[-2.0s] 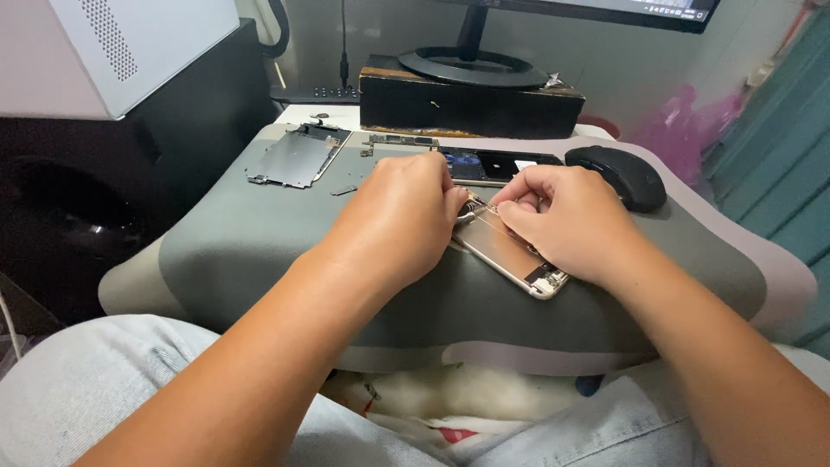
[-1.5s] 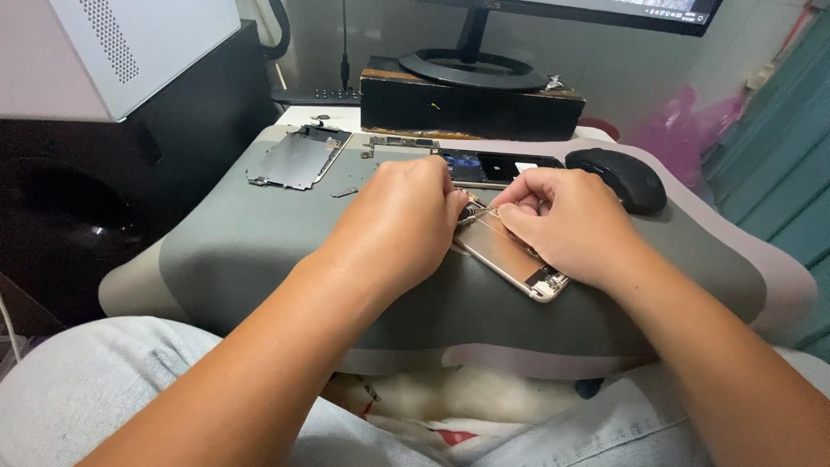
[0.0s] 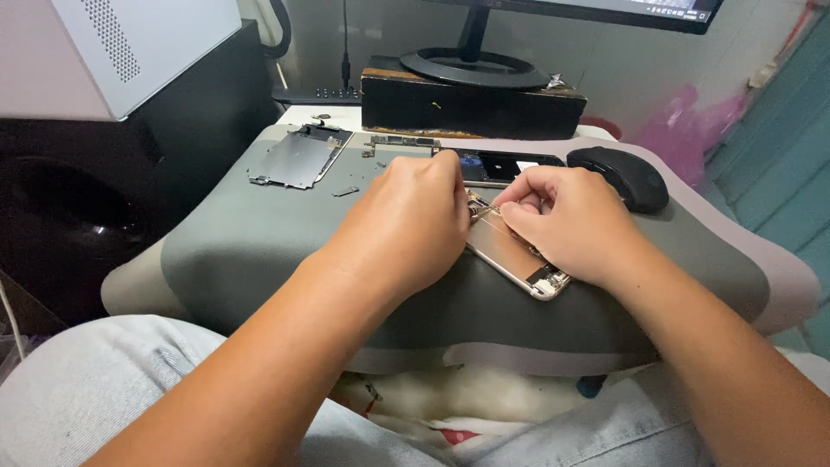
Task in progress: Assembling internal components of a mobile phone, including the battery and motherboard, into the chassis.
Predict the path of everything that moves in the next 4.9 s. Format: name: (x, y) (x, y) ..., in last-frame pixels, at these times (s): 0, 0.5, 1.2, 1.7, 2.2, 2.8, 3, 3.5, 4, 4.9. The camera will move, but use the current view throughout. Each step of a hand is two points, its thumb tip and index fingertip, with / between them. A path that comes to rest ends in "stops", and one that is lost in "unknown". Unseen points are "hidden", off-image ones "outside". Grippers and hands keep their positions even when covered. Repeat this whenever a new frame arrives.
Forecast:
black precision screwdriver: (475, 211) (475, 212) hidden hidden hidden hidden (461, 205) (476, 214) (430, 200) (449, 202)
left hand: (445, 188)/(444, 203) (450, 195)/(449, 207) (446, 176)/(439, 186) (461, 203)/(453, 216) (460, 201)/(452, 214) (459, 202)/(448, 216) (469, 211)/(448, 211) (458, 194)/(444, 216) (427, 181)/(430, 191) (453, 210)/(456, 219)

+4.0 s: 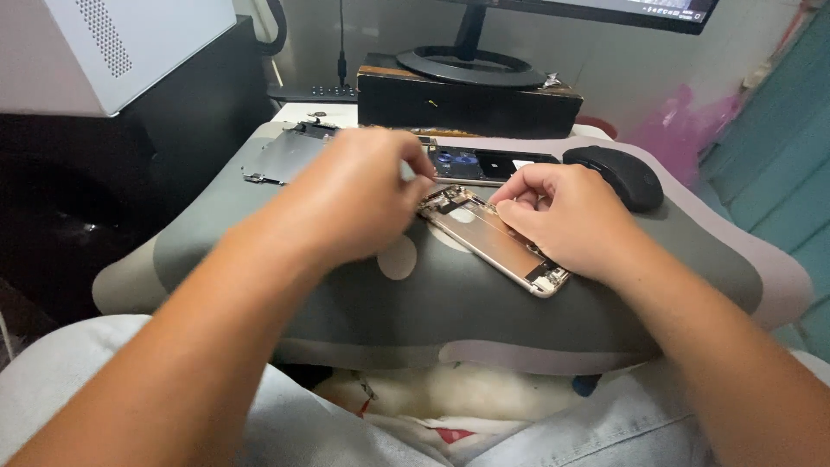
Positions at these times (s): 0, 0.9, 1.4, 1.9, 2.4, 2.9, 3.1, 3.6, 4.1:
black precision screwdriver: (427, 198) (446, 201) (436, 198) (419, 182) (401, 166) (384, 151) (369, 144) (352, 125) (332, 114)
left hand: (424, 180)/(426, 190) (449, 209)/(453, 218) (446, 200)/(450, 213) (344, 189)/(375, 200) (341, 189)/(345, 183) (370, 149)/(372, 153) (367, 136)/(369, 135) (355, 126)/(355, 133) (341, 112)/(338, 121)
right hand: (511, 209)/(496, 219) (499, 203)/(486, 214) (499, 202)/(486, 214) (502, 196)/(493, 212) (505, 200)/(493, 200) (503, 202)/(494, 199) (463, 211)/(456, 196) (458, 188)/(458, 198) (393, 104)/(396, 110)

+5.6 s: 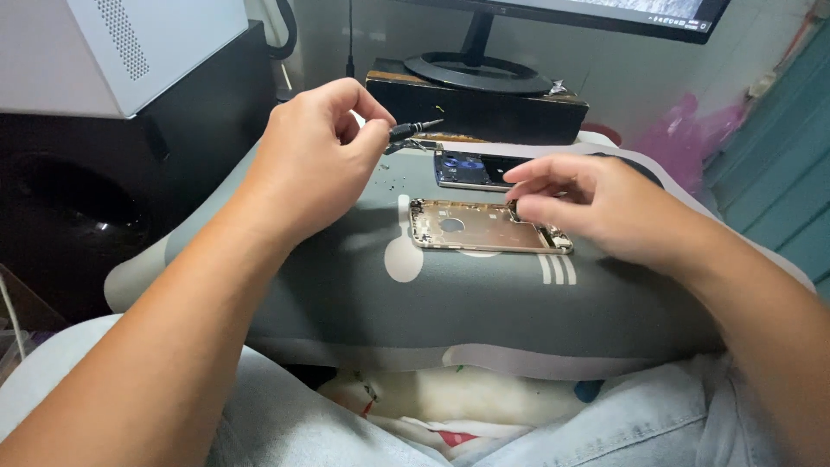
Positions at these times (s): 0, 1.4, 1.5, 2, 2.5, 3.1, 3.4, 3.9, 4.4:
gold phone chassis: (490, 227) (492, 210) (481, 210) (463, 200) (472, 195) (494, 227) stops
black precision screwdriver: (393, 132) (369, 107) (378, 108) (346, 93) (332, 96) (411, 122) (415, 124) (430, 123) (439, 131)
left hand: (372, 126)/(387, 143) (372, 69)/(388, 92) (378, 62)/(396, 93) (367, 94)/(328, 24) (335, 75)/(311, 19) (429, 109)/(409, 59) (432, 115)/(417, 68) (442, 121)/(448, 71) (451, 152)/(464, 61)
right hand: (521, 208)/(502, 186) (519, 248)/(502, 219) (499, 246)/(495, 227) (452, 240)/(430, 169) (468, 237)/(424, 174) (462, 253)/(448, 211) (462, 253)/(448, 209) (463, 253)/(454, 210) (465, 254)/(455, 209)

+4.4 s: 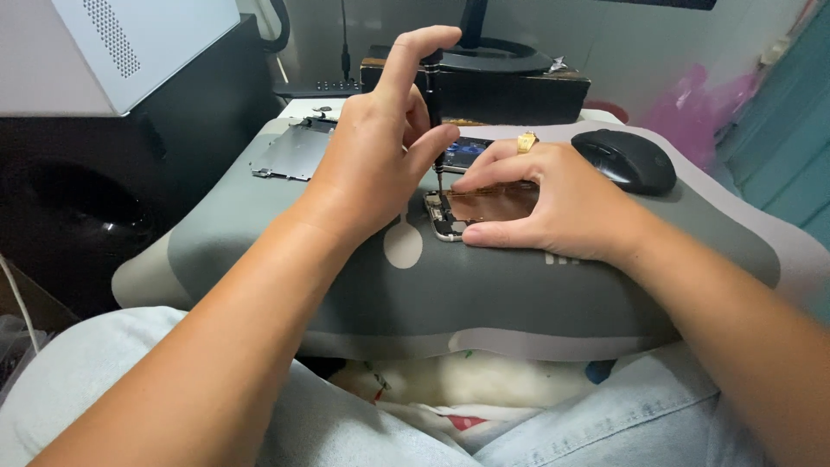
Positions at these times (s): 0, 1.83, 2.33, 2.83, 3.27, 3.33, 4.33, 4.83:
black precision screwdriver: (433, 114) (435, 107) (436, 106) (436, 111) (437, 109) (438, 113) (336, 71) (345, 83)
left hand: (447, 135)/(455, 39) (435, 132)/(457, 34) (438, 129)/(458, 34) (439, 132)/(457, 37) (439, 126)/(459, 38) (428, 122)/(459, 37) (365, 84)/(339, 49) (364, 91)/(342, 91)
right hand: (466, 239)/(455, 194) outside/(788, 70) outside/(790, 181) outside/(826, 281) unknown

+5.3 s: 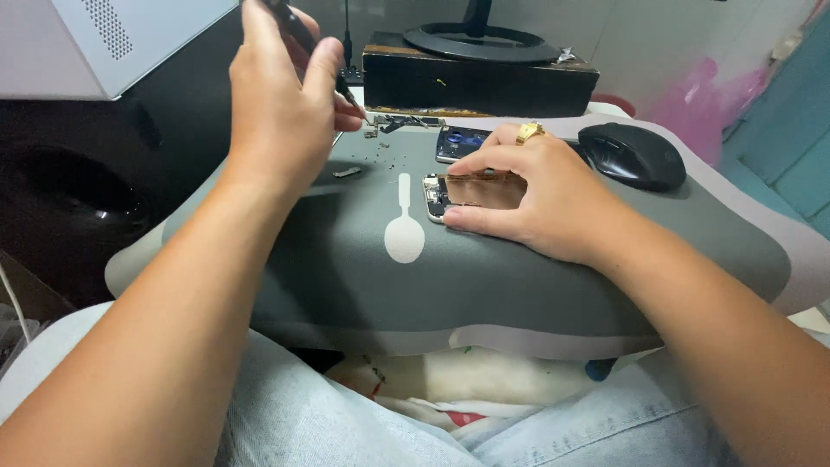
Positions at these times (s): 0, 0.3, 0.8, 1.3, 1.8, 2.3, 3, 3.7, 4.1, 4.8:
gold phone chassis: (493, 196) (492, 195) (494, 194) (493, 194) (493, 196) (493, 195) (495, 195) (483, 206) stops
black precision screwdriver: (311, 45) (392, 96) (417, 104) (446, 103) (449, 103) (446, 102) (341, 54) (294, 43) (308, 50) (307, 48)
left hand: (329, 44)/(308, 42) (407, 101)/(370, 17) (435, 122)/(412, 41) (437, 128)/(457, 26) (449, 121)/(465, 24) (448, 123)/(462, 25) (370, 69)/(343, 44) (313, 34)/(297, 41) (323, 40)/(309, 48) (324, 44)/(308, 48)
right hand: (448, 220)/(447, 179) (450, 219)/(444, 186) (450, 219)/(446, 184) (449, 219)/(448, 187) (449, 219)/(446, 186) (449, 218)/(446, 187) (449, 220)/(449, 187) (456, 187)/(454, 188) (443, 190)/(436, 184) (463, 188)/(472, 205)

